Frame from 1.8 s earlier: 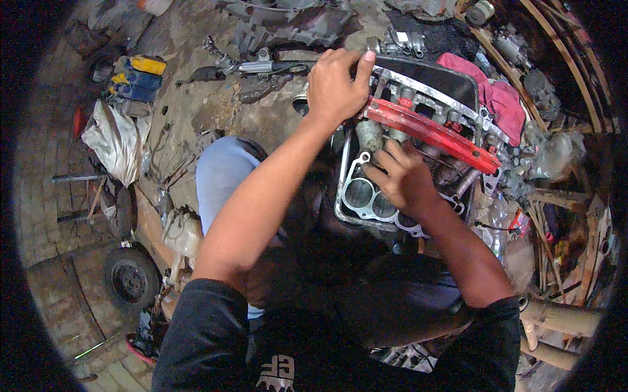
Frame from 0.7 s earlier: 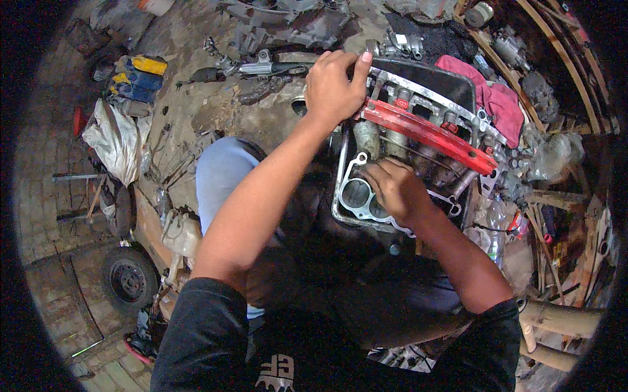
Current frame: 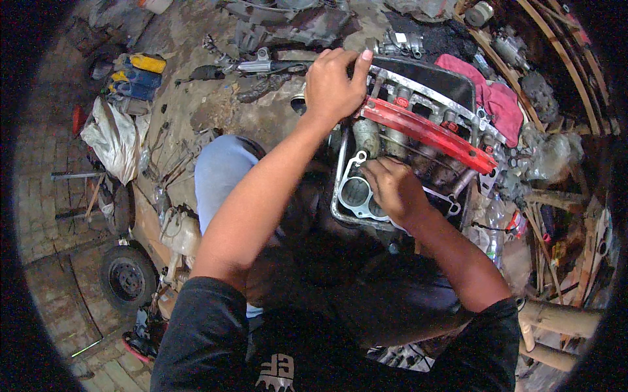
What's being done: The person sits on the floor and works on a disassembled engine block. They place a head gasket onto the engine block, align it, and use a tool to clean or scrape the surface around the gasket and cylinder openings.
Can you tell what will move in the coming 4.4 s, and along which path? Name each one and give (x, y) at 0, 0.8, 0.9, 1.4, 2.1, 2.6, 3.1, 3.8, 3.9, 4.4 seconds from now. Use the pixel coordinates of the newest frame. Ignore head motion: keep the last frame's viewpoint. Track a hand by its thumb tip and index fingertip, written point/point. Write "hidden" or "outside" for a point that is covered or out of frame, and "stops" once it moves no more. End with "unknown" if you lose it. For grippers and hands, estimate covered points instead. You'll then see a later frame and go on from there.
small dark scouring pad: (362, 171) (362, 169) hidden hidden hidden (362, 156) (363, 161) (365, 169) hidden hidden
right hand: (365, 178)/(366, 173) (371, 182)/(365, 172) (371, 185)/(367, 171) (369, 176)/(368, 167) (370, 181)/(365, 162) stops

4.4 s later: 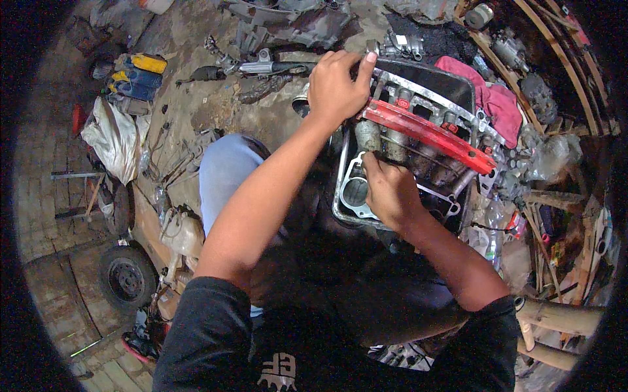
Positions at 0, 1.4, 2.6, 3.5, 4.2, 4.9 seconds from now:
small dark scouring pad: hidden (372, 163) (372, 178) (364, 171) (366, 173) (383, 172)
right hand: (373, 176)/(369, 163) (371, 168)/(371, 166) (363, 182)/(368, 177) (370, 184)/(370, 176) (368, 188)/(365, 175) (387, 179)/(386, 170)

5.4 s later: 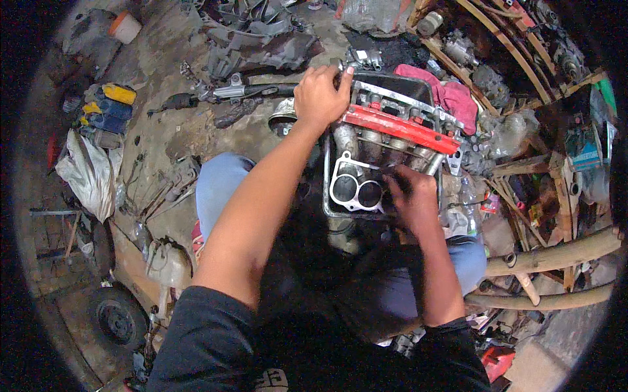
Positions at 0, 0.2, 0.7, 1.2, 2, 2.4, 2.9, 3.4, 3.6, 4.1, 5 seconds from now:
small dark scouring pad: (389, 174) (377, 177) (370, 169) (366, 172) (367, 174) (372, 171) (364, 178) (365, 177) (360, 177) (374, 171) (366, 172)
right hand: (389, 181)/(394, 170) (381, 184)/(382, 178) (380, 186)/(370, 169) (366, 186)/(364, 177) (375, 189)/(366, 172) (377, 191)/(370, 174) (373, 198)/(364, 176) (372, 190)/(366, 179) (371, 190)/(366, 179) (373, 187)/(373, 177) (366, 188)/(368, 181)

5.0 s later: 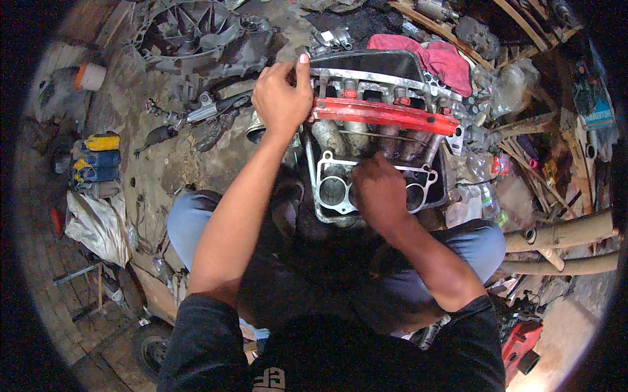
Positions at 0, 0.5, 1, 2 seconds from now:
small dark scouring pad: (356, 171) (355, 169) (355, 171) (395, 170)
right hand: (360, 188)/(361, 180) (361, 187)/(360, 177) (360, 187)/(360, 177) (397, 180)/(394, 168)

